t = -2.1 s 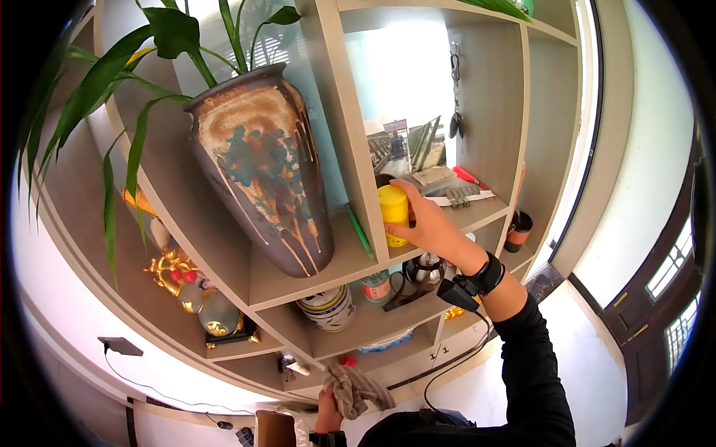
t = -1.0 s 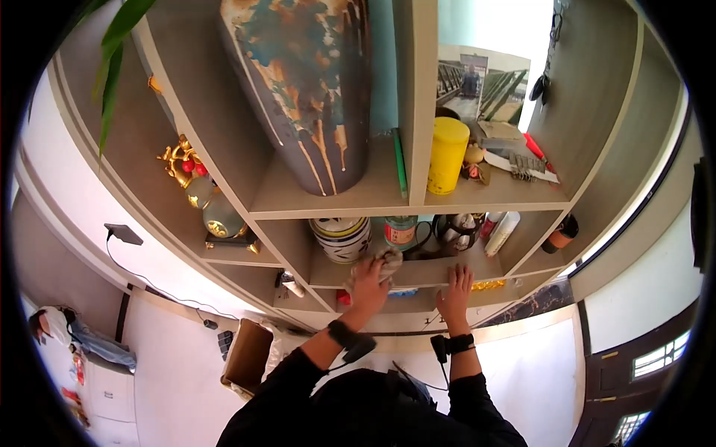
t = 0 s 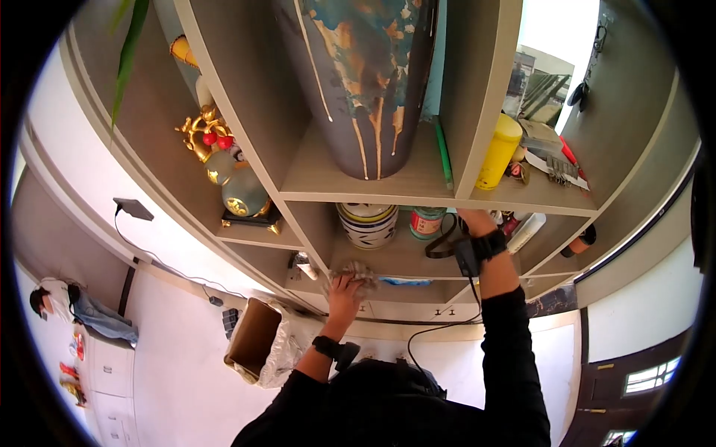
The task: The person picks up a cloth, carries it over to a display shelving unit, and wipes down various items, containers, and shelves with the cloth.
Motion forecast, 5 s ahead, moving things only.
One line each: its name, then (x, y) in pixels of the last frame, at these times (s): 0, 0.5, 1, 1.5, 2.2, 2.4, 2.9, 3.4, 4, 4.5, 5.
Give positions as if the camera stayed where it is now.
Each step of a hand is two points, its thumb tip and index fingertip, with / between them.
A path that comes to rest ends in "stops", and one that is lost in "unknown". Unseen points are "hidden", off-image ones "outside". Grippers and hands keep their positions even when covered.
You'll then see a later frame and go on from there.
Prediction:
striped grey-brown cloth: (351, 278) (334, 319) (384, 276) (437, 232) (422, 239) (417, 236) (419, 226) (413, 268) (419, 238) (396, 252) (404, 255)
glass bottle with red label: (426, 221) (428, 225) (433, 241) (449, 250) (445, 243) (436, 254) (435, 246) (428, 241) (434, 233) (427, 237) (430, 231)
left hand: (358, 295)/(361, 282) (326, 318)/(329, 310) (368, 278)/(364, 257) (451, 227)/(424, 199) (424, 229)/(421, 205) (418, 223)/(416, 205) (417, 213)/(417, 196) (407, 273)/(407, 248) (418, 254)/(415, 226) (409, 268)/(406, 244) (398, 263)/(393, 238)
right hand: (445, 182)/(451, 167) (441, 172)/(444, 164) (437, 189)/(435, 188) (434, 196)/(431, 183) (432, 200)/(429, 188) (428, 189)/(435, 173) (431, 189)/(434, 181) (431, 191)/(435, 184) (435, 192)/(435, 190) (437, 198)/(439, 194) (439, 192)/(439, 188)

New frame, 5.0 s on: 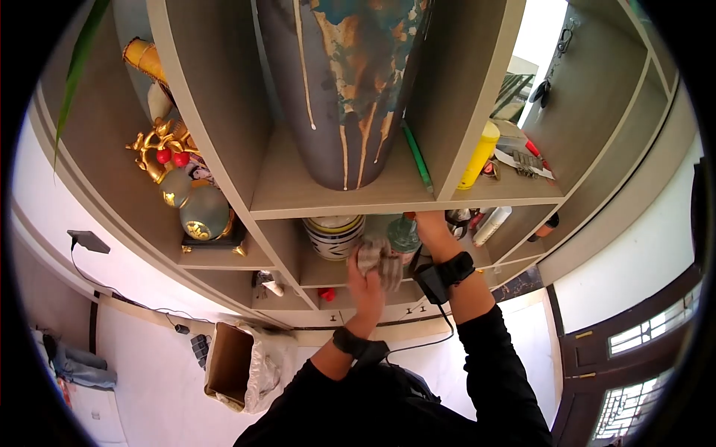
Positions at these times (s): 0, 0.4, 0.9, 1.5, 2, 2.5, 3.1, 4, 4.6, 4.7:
striped grey-brown cloth: (379, 261) (397, 233) (383, 247) (385, 275) (398, 279) (457, 247) (408, 248) (405, 252) (403, 261) (411, 265)
glass bottle with red label: (403, 235) (400, 234) (397, 234) (398, 233) (412, 226) (418, 239) (396, 228) stops
left hand: (375, 270)/(366, 246) (405, 237)/(386, 213) (378, 250)/(368, 234) (376, 281)/(371, 265) (390, 272)/(387, 256) (409, 216)/(400, 201) (396, 180)/(398, 182) (399, 181)/(400, 187) stops
right hand: (409, 195)/(408, 191) (405, 194)/(407, 186) (402, 195)/(405, 188) (400, 192)/(402, 183) (413, 262)/(423, 233) (463, 238)/(461, 233) (413, 221)/(416, 211) (393, 231)/(407, 201) (390, 255)/(416, 225) (400, 259)/(418, 226)

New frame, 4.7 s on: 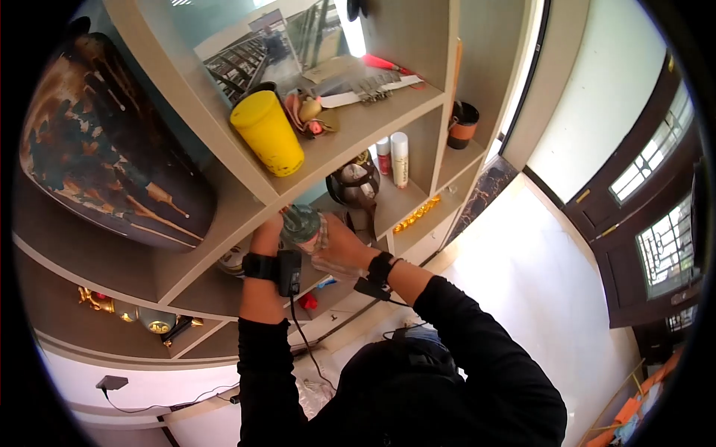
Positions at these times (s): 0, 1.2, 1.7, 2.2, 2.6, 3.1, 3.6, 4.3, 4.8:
striped grey-brown cloth: (330, 253) (307, 230) (413, 246) (430, 271) (412, 276) (379, 292) (350, 281) (323, 326) (282, 300)
left hand: (272, 187)/(277, 194) (274, 186)/(282, 196) (288, 192)/(294, 200) (292, 185)/(291, 183) (292, 195)/(286, 189) (281, 293)/(274, 283) (273, 295)/(270, 286) (310, 335)/(302, 323) (265, 325)/(265, 312)
right hand: (316, 254)/(315, 213) (310, 202)/(308, 192) (439, 223)/(429, 217) (450, 254)/(444, 250) (427, 257)/(423, 253) (375, 273)/(368, 263) (346, 258)/(343, 253) (343, 317)/(341, 306) (307, 282)/(298, 270)

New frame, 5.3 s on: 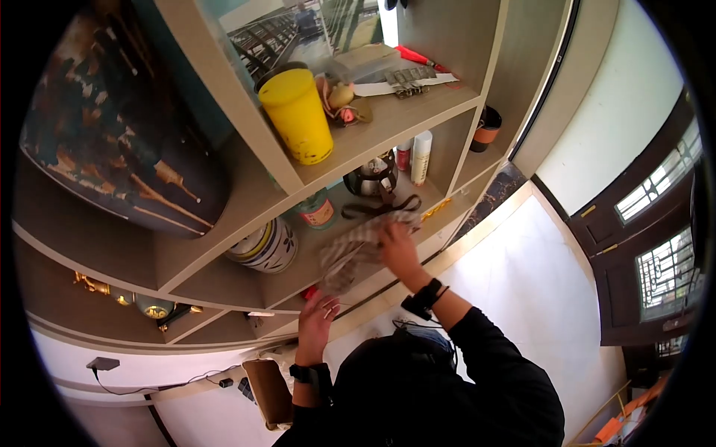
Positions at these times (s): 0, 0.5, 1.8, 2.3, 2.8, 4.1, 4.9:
striped grey-brown cloth: (358, 250) (382, 235) (486, 317) (511, 302) (484, 267) (491, 260) (495, 268)
steel flask with brown strap: (371, 177) (371, 177) (371, 177) (370, 162) (373, 169) (372, 177) (381, 171)
left hand: (323, 311)/(321, 292) (323, 315)/(325, 303) (395, 276)/(386, 259) (390, 186)/(358, 171) (387, 168)/(353, 148) (433, 225)/(430, 212) (357, 252)/(363, 238)
right hand: (383, 247)/(378, 228) (403, 237)/(396, 219) (511, 309)/(503, 307) (529, 293)/(524, 292) (510, 258)/(502, 258) (510, 250)/(502, 250) (514, 256)/(507, 257)

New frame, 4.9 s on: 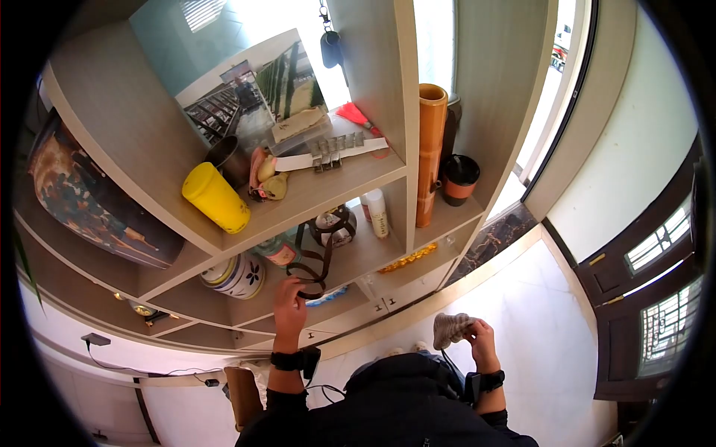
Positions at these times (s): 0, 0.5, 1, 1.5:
striped grey-brown cloth: (451, 330) (452, 330) (513, 383) (589, 389)
left hand: (299, 297)/(303, 287) (354, 302)/(359, 294) (505, 397)/(525, 368) (598, 369)/(597, 373)
right hand: (473, 321)/(466, 320) (471, 328)/(466, 326) (529, 380)/(525, 375) (591, 399)/(595, 387)

